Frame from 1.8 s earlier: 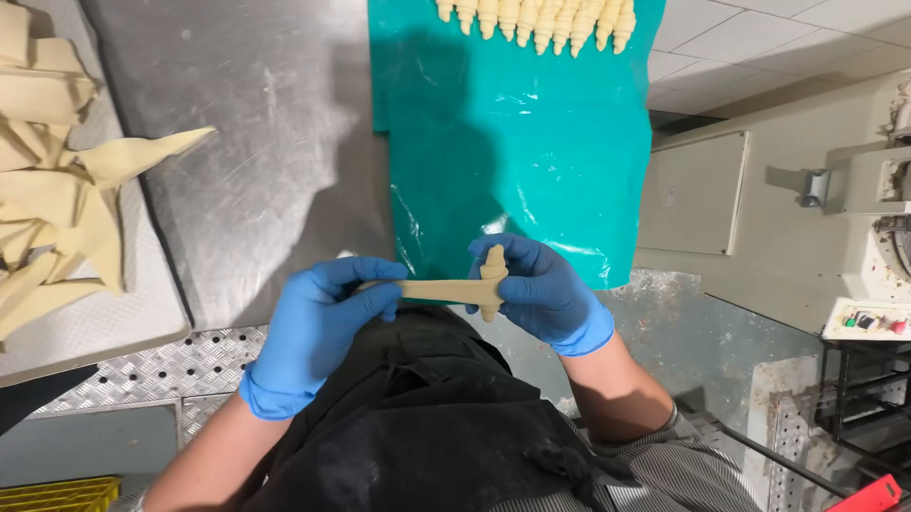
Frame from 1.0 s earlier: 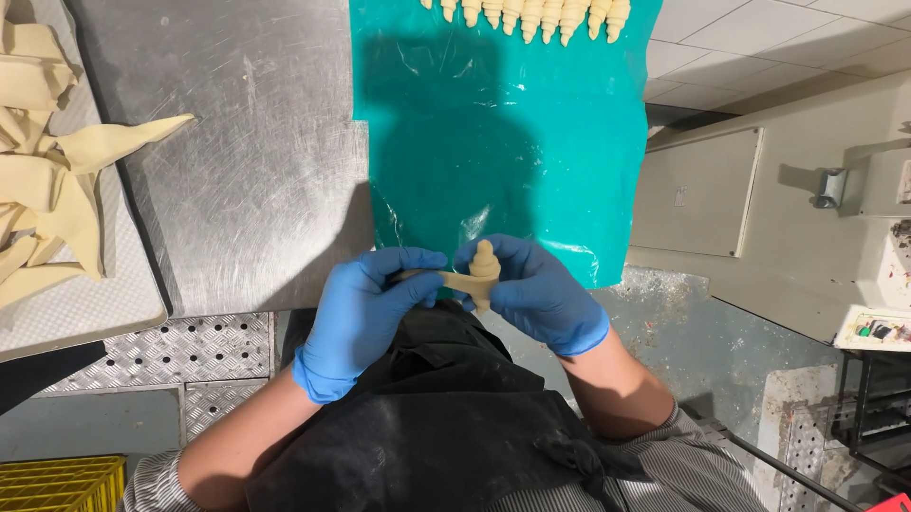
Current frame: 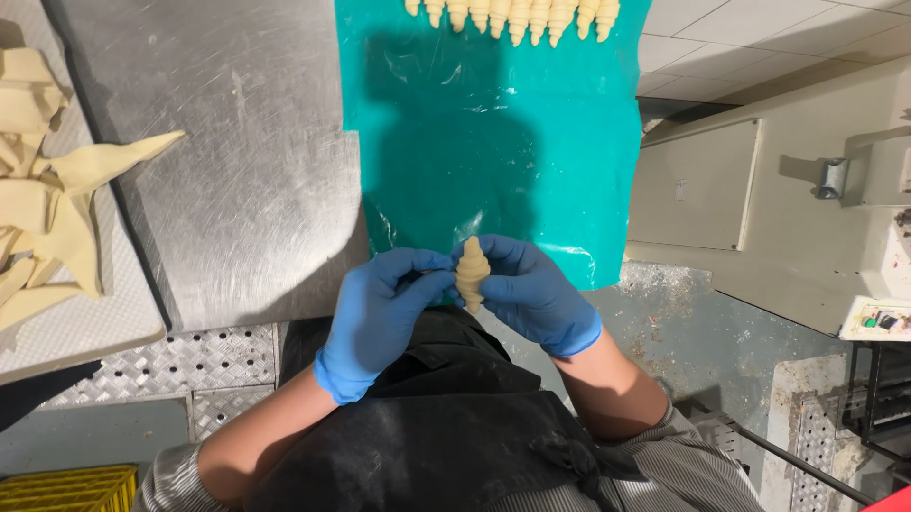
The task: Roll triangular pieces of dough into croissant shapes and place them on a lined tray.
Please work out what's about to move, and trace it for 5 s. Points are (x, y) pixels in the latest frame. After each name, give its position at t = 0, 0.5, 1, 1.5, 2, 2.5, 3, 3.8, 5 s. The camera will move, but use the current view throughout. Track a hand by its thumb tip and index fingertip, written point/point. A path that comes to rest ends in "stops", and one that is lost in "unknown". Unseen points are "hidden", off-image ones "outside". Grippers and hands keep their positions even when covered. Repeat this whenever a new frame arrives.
croissant dough piece: (471, 274) (528, 178) outside (612, 1) stops
croissant dough piece: (105, 161) (105, 161) (105, 161) (132, 178) (238, 184) (246, 223) (229, 244) (258, 223) (304, 234)
left hand: (442, 280)/(450, 265) (420, 261)/(413, 230) (371, 275)/(372, 251) (121, 191)/(97, 150) (252, 189)/(241, 187) (257, 266)/(259, 229) (249, 283)/(238, 239) (79, 253)/(70, 240) (347, 331)/(337, 272)
right hand: (481, 281)/(459, 253) (539, 184)/(521, 156) (598, 25)/outside (525, 99)/(547, 64) (313, 269)/(301, 220) (289, 256)/(280, 237) (266, 268)/(256, 263) (298, 236)/(297, 220) (296, 250)/(299, 231)

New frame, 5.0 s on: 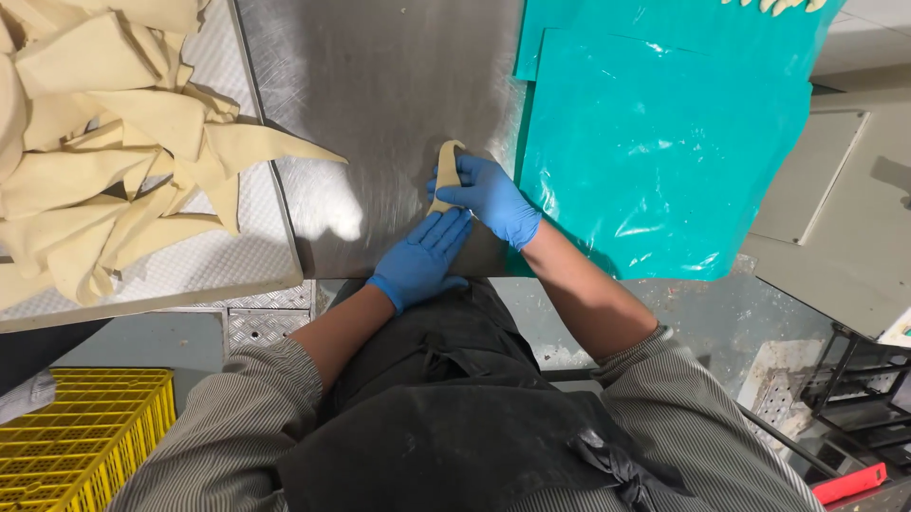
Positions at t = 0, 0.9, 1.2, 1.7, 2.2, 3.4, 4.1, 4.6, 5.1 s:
croissant dough piece: (447, 176) (445, 147) (448, 146) (457, 147) (459, 140) (445, 130) (732, 300) outside outside
left hand: (466, 281)/(466, 221) (466, 289)/(472, 226) (434, 242)/(435, 213) (431, 213)/(429, 207) (444, 225)/(445, 184) (401, 236)/(374, 187) (569, 270)/(577, 261) (672, 266)/(679, 244) (740, 263)/(746, 240)
right hand: (440, 192)/(436, 171) (450, 23)/(456, 16) (464, 224)/(459, 209) (477, 223)/(466, 203) (450, 234)/(457, 190) (449, 163)/(446, 130) (657, 290)/(637, 234) (753, 287)/(717, 242) (816, 281)/(771, 233)

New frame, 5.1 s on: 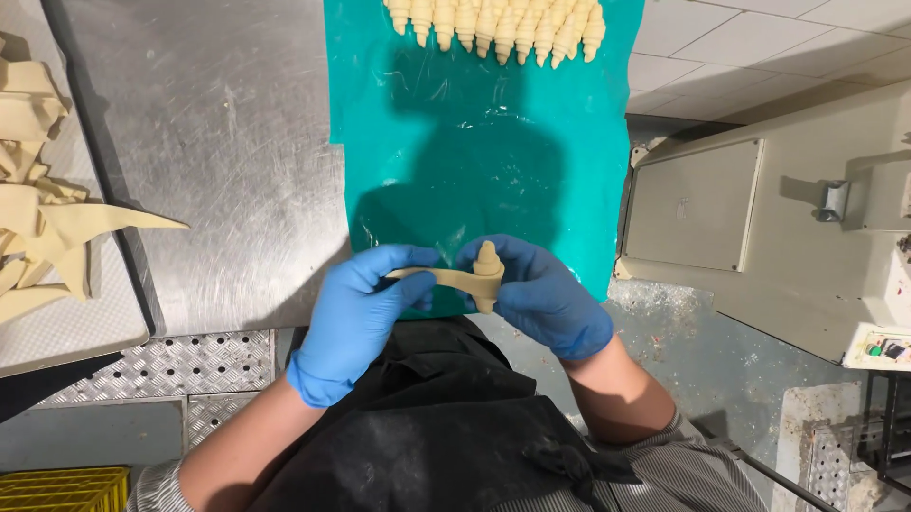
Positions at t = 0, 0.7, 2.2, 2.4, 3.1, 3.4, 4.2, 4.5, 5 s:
croissant dough piece: (485, 277) (514, 261) (542, 70) (451, 42) (406, 8) (413, 1) (404, 5) stops
croissant dough piece: (100, 219) (100, 219) (100, 219) (100, 219) (100, 219) (100, 219) (100, 219) (100, 219) (154, 213)
left hand: (431, 283)/(437, 260) (470, 260)/(475, 242) (407, 247)/(406, 224) (387, 245)/(388, 222) (381, 97)/(361, 67) (416, 20)/outside outside (329, 93)/(300, 57) (115, 226)/(119, 188)
right hand: (507, 292)/(476, 251) (527, 273)/(505, 235) (556, 68)/(551, 52) (450, 43)/(447, 30) (416, 21)/(429, 3) (532, 127)/(536, 115) (586, 212)/(587, 204) (571, 214)/(573, 204) (438, 238)/(440, 227)

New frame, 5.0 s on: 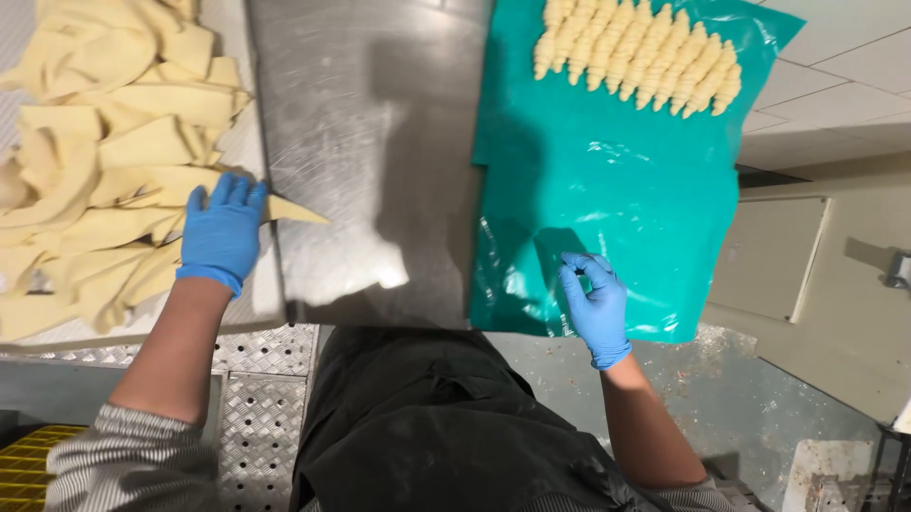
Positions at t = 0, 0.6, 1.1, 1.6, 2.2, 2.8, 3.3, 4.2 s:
croissant dough piece: (270, 208) (339, 251) (397, 259) (400, 228) (404, 228) (406, 228) (405, 216) (389, 211)
left hand: (249, 217)/(258, 183) (346, 262)/(357, 248) (398, 316)/(393, 281) (422, 339)/(422, 287) (416, 328)/(416, 283) (396, 289)/(391, 282) (403, 302)/(402, 263) (336, 296)/(315, 255)
right hand: (561, 269)/(563, 260) (398, 271)/(376, 283) (398, 260)/(395, 253) (401, 187)/(399, 188) (421, 144)/(426, 131) (423, 292)/(416, 285) (407, 300)/(409, 261) (396, 245)/(387, 220)

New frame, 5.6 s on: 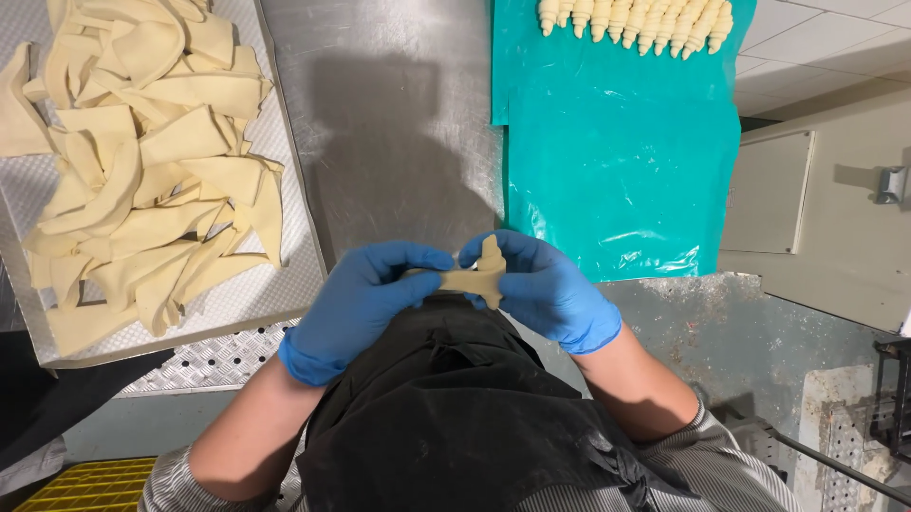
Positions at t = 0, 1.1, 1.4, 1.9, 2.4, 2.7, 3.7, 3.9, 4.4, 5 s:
croissant dough piece: (487, 273) (438, 263) (449, 256) (448, 255) (472, 259) (587, 128) outside (504, 17) stops
croissant dough piece: (179, 135) (179, 135) (179, 135) (179, 135) (179, 135) (179, 135) (179, 135) (171, 151) (110, 152) (371, 195)
left hand: (432, 280)/(446, 266) (404, 270)/(413, 253) (417, 265)/(427, 250) (413, 265)/(420, 251) (443, 267)/(440, 247) (434, 256)/(434, 230) (218, 151)/(184, 119) (179, 162)/(154, 126) (122, 167)/(95, 143) (396, 245)/(361, 214)
right hand: (496, 288)/(470, 249) (470, 269)/(442, 241) (473, 268)/(448, 235) (485, 257)/(468, 224) (491, 278)/(462, 246) (581, 154)/(570, 120) (516, 28)/outside (532, 87)/(564, 40) (511, 200)/(518, 166) (400, 240)/(392, 195)

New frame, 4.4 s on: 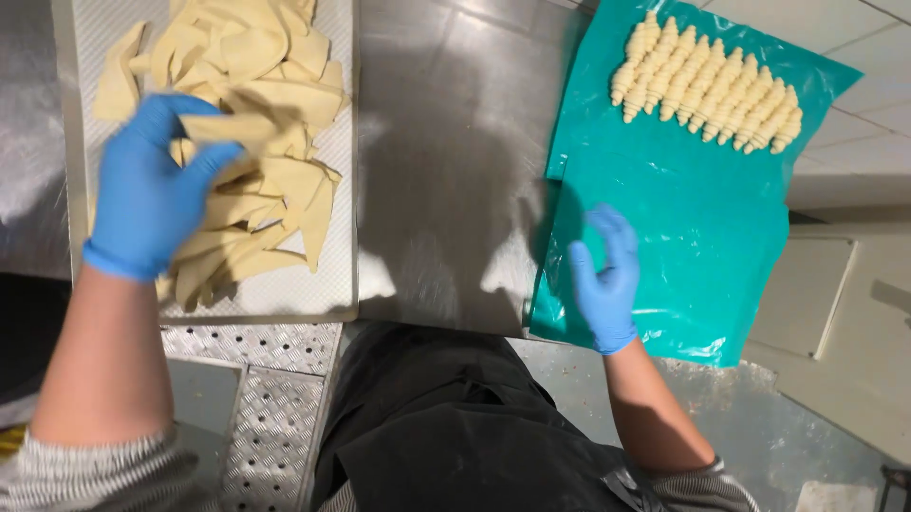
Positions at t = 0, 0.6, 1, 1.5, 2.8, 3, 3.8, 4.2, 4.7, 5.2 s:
croissant dough piece: (231, 132) (465, 219) (460, 244) (463, 242) (486, 233) (448, 247) (463, 242) (467, 218) (463, 229) (461, 223)
left hand: (237, 148)/(218, 122) (479, 270)/(450, 234) (456, 270)/(453, 247) (457, 269)/(461, 243) (423, 245)/(473, 276) (449, 247)/(463, 241) (475, 332)/(473, 279) (478, 341)/(478, 282) (446, 302)/(450, 269) (442, 276)/(442, 272)
right hand: (575, 242)/(589, 212) (482, 265)/(479, 221) (486, 269)/(476, 246) (481, 272)/(479, 248) (490, 262)/(490, 243) (468, 284)/(467, 261) (460, 244)/(454, 232) (467, 171)/(464, 170) (485, 236)/(485, 227) (470, 284)/(466, 270)

